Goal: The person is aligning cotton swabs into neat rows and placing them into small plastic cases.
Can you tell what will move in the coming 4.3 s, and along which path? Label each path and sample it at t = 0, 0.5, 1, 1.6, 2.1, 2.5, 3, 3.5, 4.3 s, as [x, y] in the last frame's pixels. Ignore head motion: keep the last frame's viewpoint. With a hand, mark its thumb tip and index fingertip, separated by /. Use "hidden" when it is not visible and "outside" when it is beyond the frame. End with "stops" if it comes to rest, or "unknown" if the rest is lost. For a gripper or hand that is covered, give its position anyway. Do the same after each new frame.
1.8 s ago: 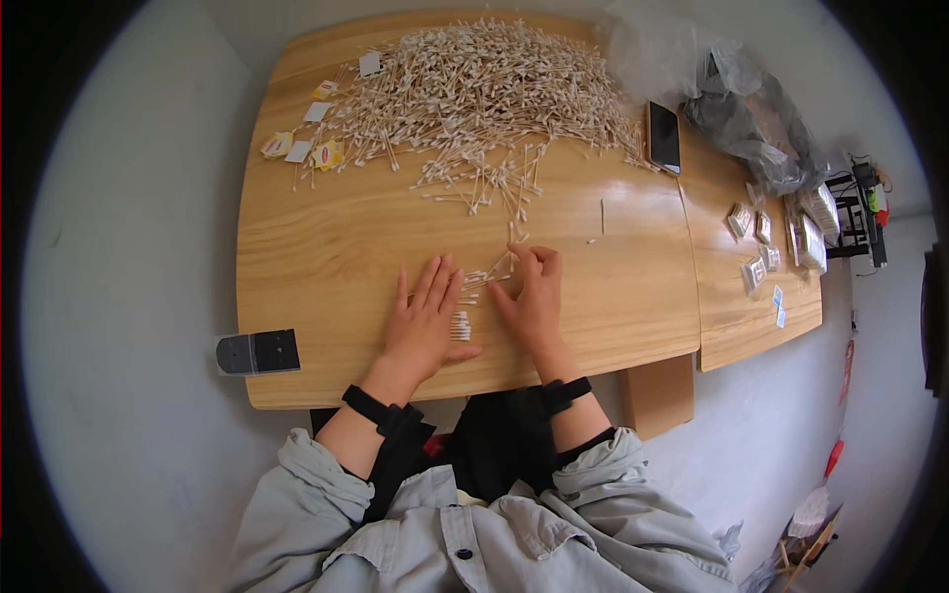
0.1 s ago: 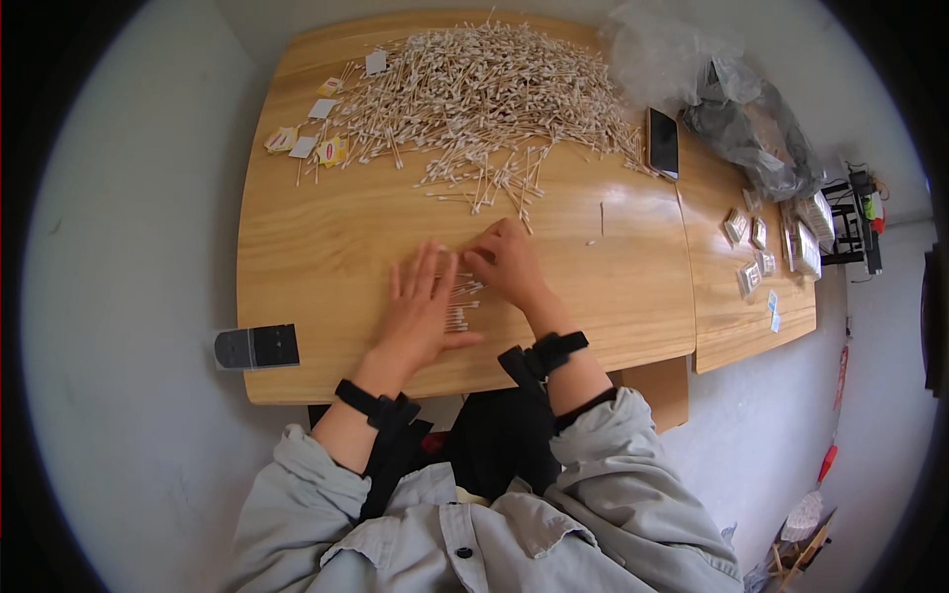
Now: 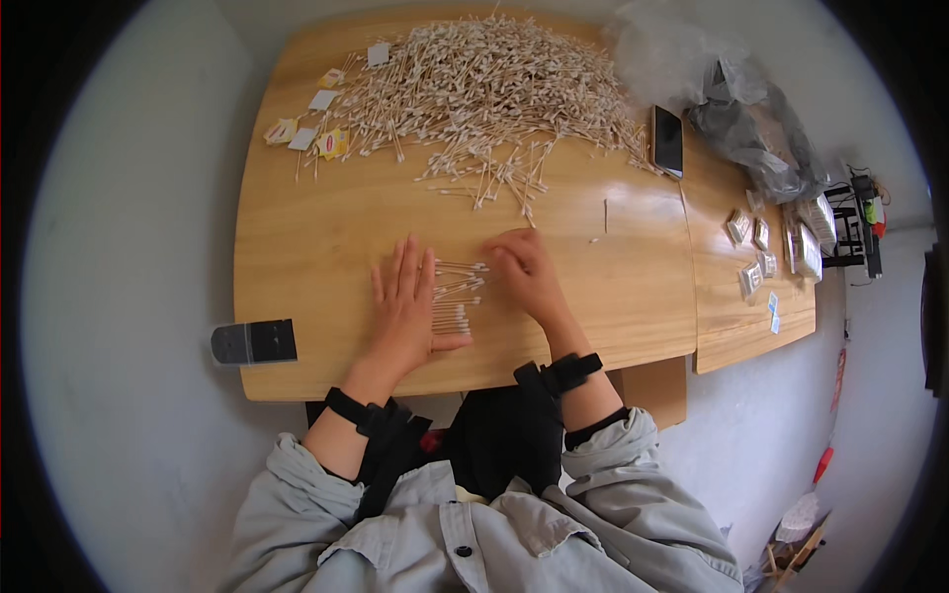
left hand: [469, 337]/[430, 250] [482, 326]/[443, 232] [453, 348]/[410, 250] [464, 339]/[441, 236] [460, 346]/[423, 265] [460, 355]/[444, 276] [463, 354]/[432, 270] [460, 362]/[445, 268] [458, 341]/[418, 270]
right hand: [495, 256]/[491, 246] [503, 291]/[506, 277] [491, 280]/[494, 265] [526, 255]/[510, 235] [488, 260]/[478, 239] [495, 268]/[486, 245] [508, 274]/[494, 249] [502, 261]/[488, 239] [500, 261]/[483, 241]

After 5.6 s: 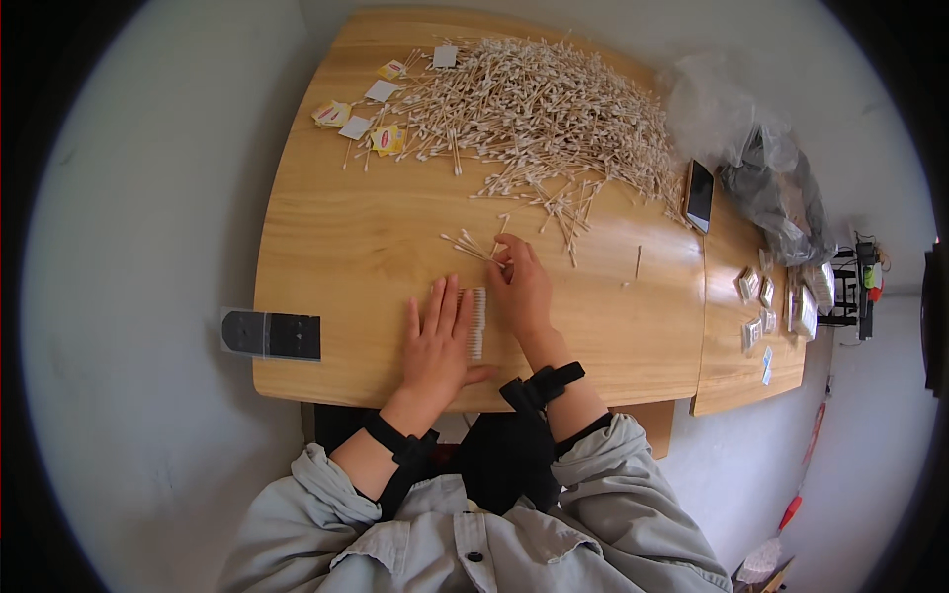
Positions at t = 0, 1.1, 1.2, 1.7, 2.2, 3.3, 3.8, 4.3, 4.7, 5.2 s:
row of cotton swabs: hidden [476, 326] [477, 324] [475, 323] [475, 323] [469, 316] [465, 316] [464, 309] stops
right hand: [495, 261]/[496, 251] [454, 263]/[459, 249] [463, 253]/[466, 243] [482, 244]/[484, 236] [482, 273]/[480, 260] [487, 257]/[484, 252] [530, 259]/[517, 242] [509, 265]/[494, 242] [575, 248]/[603, 236] [493, 249]/[495, 241]

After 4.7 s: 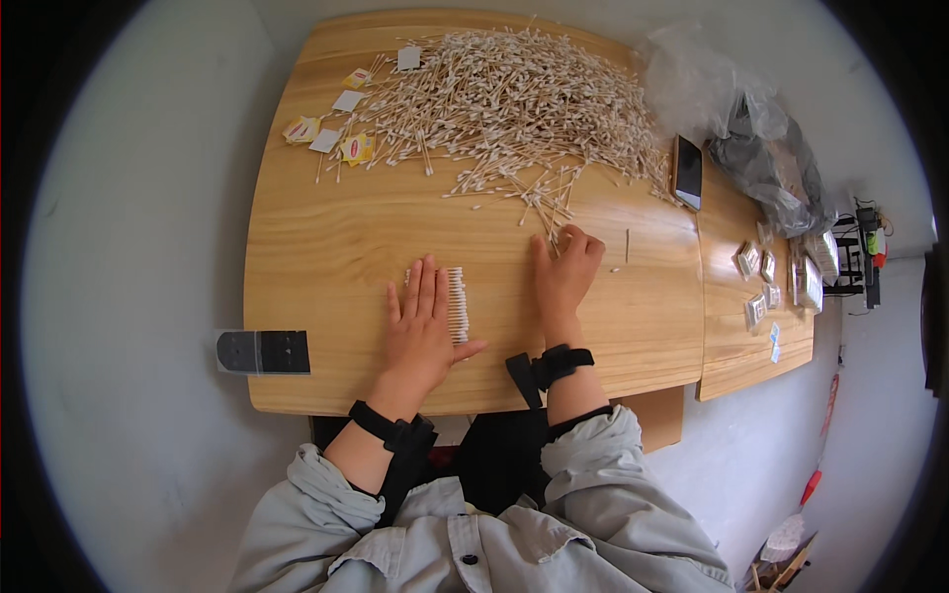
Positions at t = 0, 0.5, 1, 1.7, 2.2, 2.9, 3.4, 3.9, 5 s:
right hand: [553, 237]/[581, 222] [469, 247]/[470, 239] [465, 231]/[466, 223] [452, 244]/[455, 236] [476, 233]/[474, 214] [484, 240]/[485, 232] [475, 260]/[478, 257] [475, 232]/[474, 223] [477, 227]/[465, 210]

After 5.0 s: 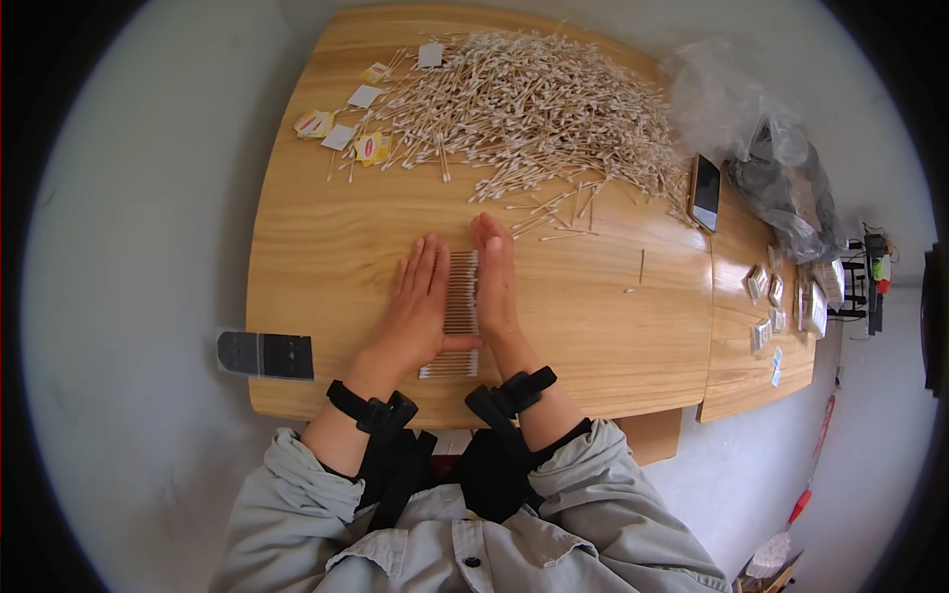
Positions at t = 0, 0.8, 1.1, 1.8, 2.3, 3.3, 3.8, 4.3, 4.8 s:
left hand: [475, 343]/[442, 248] [480, 341]/[445, 249] [483, 298]/[456, 220] [463, 304]/[440, 236] [472, 294]/[444, 214] unknown
right hand: [495, 237]/[483, 217] [473, 230]/[473, 219] [514, 226]/[509, 209] [479, 227]/[482, 223] [479, 228]/[480, 217] [513, 226]/[497, 206] [577, 251]/[588, 230] [470, 234]/[473, 228] [508, 197]/[501, 187]

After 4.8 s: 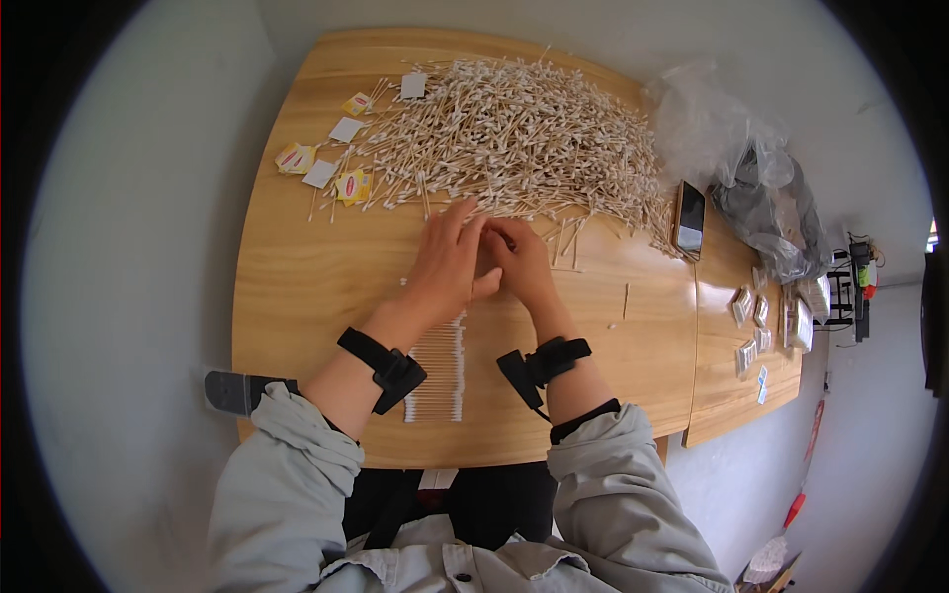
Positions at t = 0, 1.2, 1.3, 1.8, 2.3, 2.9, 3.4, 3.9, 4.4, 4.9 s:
row of cotton swabs: [436, 356] [436, 356] [436, 356] [436, 356] [437, 344] [436, 348] [436, 348] [435, 349] [438, 338] [440, 336]
left hand: [497, 279]/[475, 209] [431, 252]/[434, 222] [428, 243]/[430, 228] [444, 288]/[436, 232] [449, 329]/[431, 249] [442, 343]/[448, 272] [436, 346]/[439, 271] [428, 343]/[413, 262] [439, 338]/[409, 254] unknown
right hand: [491, 236]/[484, 225] [484, 247]/[487, 232] [505, 242]/[507, 230] [479, 260]/[482, 233] [483, 253]/[483, 245] [488, 245]/[492, 236] [464, 284]/[464, 273] [481, 259]/[484, 249] [491, 246]/[486, 231] [514, 245]/[494, 224]

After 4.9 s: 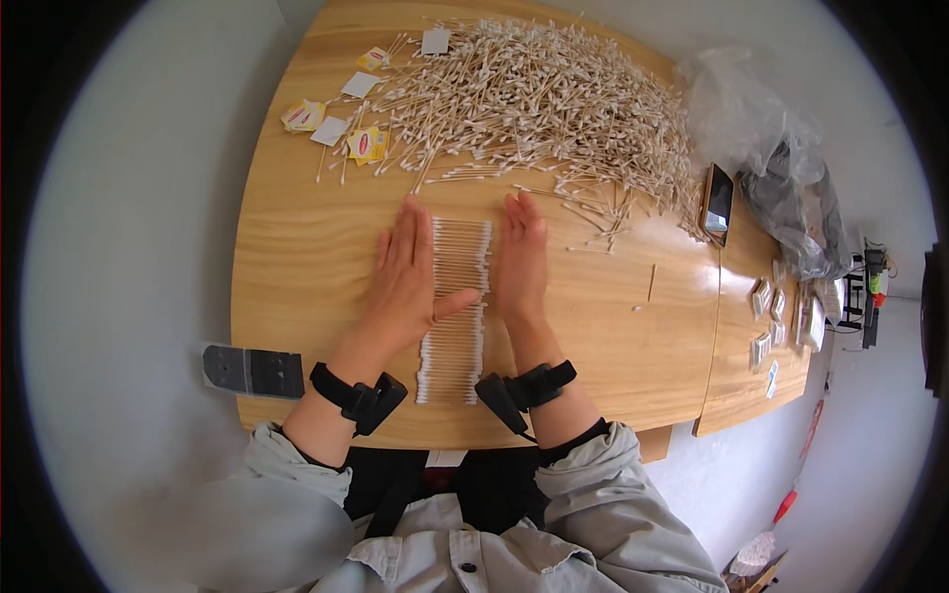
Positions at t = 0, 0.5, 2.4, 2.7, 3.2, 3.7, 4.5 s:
right hand: [541, 217]/[518, 193] [527, 223]/[509, 199] [518, 198]/[505, 179] [536, 241]/[520, 217] [539, 302]/[527, 268] [506, 324]/[499, 287] [506, 354]/[501, 312]

